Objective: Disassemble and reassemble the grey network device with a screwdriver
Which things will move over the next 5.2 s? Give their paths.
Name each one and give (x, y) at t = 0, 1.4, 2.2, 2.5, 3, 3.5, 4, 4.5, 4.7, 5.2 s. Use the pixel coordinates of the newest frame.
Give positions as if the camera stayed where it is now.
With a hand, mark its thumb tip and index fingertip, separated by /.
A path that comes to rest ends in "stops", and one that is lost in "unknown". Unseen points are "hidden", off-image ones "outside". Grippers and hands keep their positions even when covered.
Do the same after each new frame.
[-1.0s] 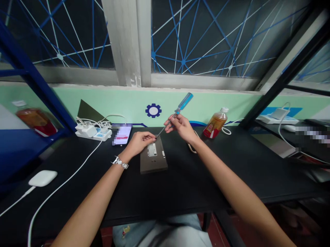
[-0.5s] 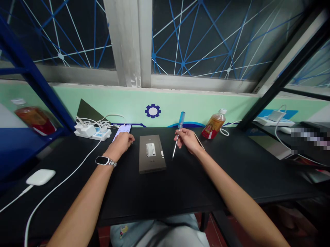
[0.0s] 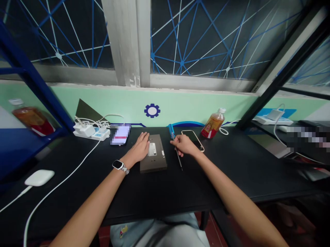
blue-handled screwdriver: (175, 145) (177, 150) (177, 150) (177, 150) (177, 150) (178, 144) (172, 119) (161, 114) (160, 114) (158, 115)
grey network device base with green circuit board: (153, 152) (158, 149) (156, 148) (159, 154) (157, 157) (157, 157) (156, 161) stops
grey metal device cover: hidden (159, 145) (176, 128) (158, 119) (150, 131) stops
left hand: (150, 142)/(150, 135) (148, 132)/(151, 143) (148, 137)/(146, 142) (155, 143)/(150, 152) (149, 147)/(144, 154) (156, 137)/(159, 136) (153, 140)/(157, 140) (158, 137)/(161, 138) (158, 137)/(160, 138) (158, 137)/(158, 139)
right hand: (170, 142)/(175, 145) (168, 147)/(168, 140) (184, 124)/(182, 129) (163, 129)/(166, 128) (155, 136)/(153, 133) (169, 144)/(178, 146) (165, 117)/(168, 118) (156, 118)/(163, 117) (155, 118)/(162, 117) (155, 120)/(160, 119)

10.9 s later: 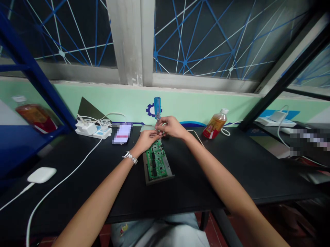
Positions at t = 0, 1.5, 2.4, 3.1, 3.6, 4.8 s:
blue-handled screwdriver: (158, 117) (185, 132) (183, 135) (192, 131) (186, 129) (154, 118)
small silver screw: hidden (156, 143) (155, 140) (136, 138) hidden hidden
left hand: (163, 136)/(162, 137) (155, 145)/(156, 146) (154, 142)/(155, 141) (136, 137)/(137, 139) (136, 139)/(139, 138) (154, 140)/(155, 139)
right hand: (156, 128)/(157, 129) (172, 136)/(178, 135) (173, 136)/(179, 134) (179, 130)/(183, 131) (174, 133)/(177, 134) (150, 129)/(152, 132)

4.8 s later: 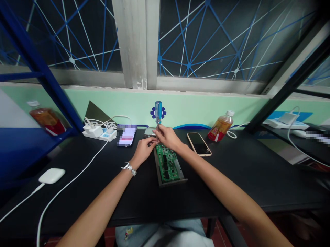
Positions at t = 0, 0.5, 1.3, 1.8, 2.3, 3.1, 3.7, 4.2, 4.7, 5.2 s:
left hand: (158, 142)/(160, 142) (159, 143)/(159, 142) (157, 150)/(159, 144) (159, 142)/(161, 136) (161, 139)/(162, 137) (163, 139)/(163, 138) (161, 139)/(161, 137) stops
right hand: (155, 132)/(157, 134) (154, 128)/(160, 128) (156, 121)/(163, 125) (158, 122)/(160, 125) (156, 129)/(159, 132) (155, 129)/(156, 131) (155, 133)/(154, 133) (157, 130)/(159, 131) (154, 133)/(154, 134) (156, 133)/(155, 132)

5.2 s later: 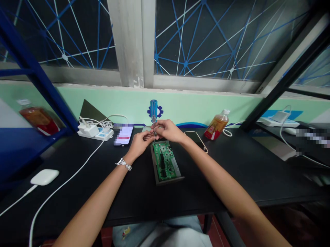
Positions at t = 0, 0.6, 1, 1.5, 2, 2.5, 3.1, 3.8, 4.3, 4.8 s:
blue-handled screwdriver: (154, 119) (155, 119) (154, 120) (160, 118) (187, 133) (188, 136) (188, 135) (182, 138) (190, 135) (184, 138)
left hand: (156, 138)/(156, 136) (156, 138)/(157, 137) (159, 138)/(159, 138) (153, 138)/(154, 136) (156, 148)/(157, 145) (157, 147)/(158, 149) (157, 144)/(158, 142) (156, 141)/(156, 140) (140, 139)/(141, 139) (137, 145)/(138, 146)
right hand: (153, 131)/(152, 130) (153, 130)/(156, 128) (151, 132)/(150, 130) (156, 126)/(156, 128) (179, 132)/(183, 134) (178, 135)/(182, 136) (179, 135)/(183, 135) (176, 137)/(179, 137) (180, 134)/(183, 135) (175, 137)/(179, 138)

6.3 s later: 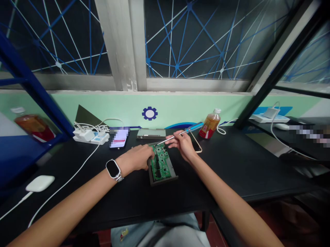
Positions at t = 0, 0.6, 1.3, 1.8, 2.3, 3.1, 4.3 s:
blue-handled screwdriver: (181, 134) (195, 127) (159, 117) (160, 120) stops
left hand: (149, 168)/(153, 161) (172, 151)/(171, 143) (161, 139)/(162, 139) (160, 141)/(163, 140) (161, 141)/(162, 141) (161, 141)/(162, 141) (162, 139)/(162, 138)
right hand: (174, 133)/(177, 134) (185, 125)/(188, 127) (153, 127)/(156, 130) (155, 130)/(157, 135) (156, 129)/(160, 129) (156, 123)/(163, 126) (159, 129)/(159, 132)

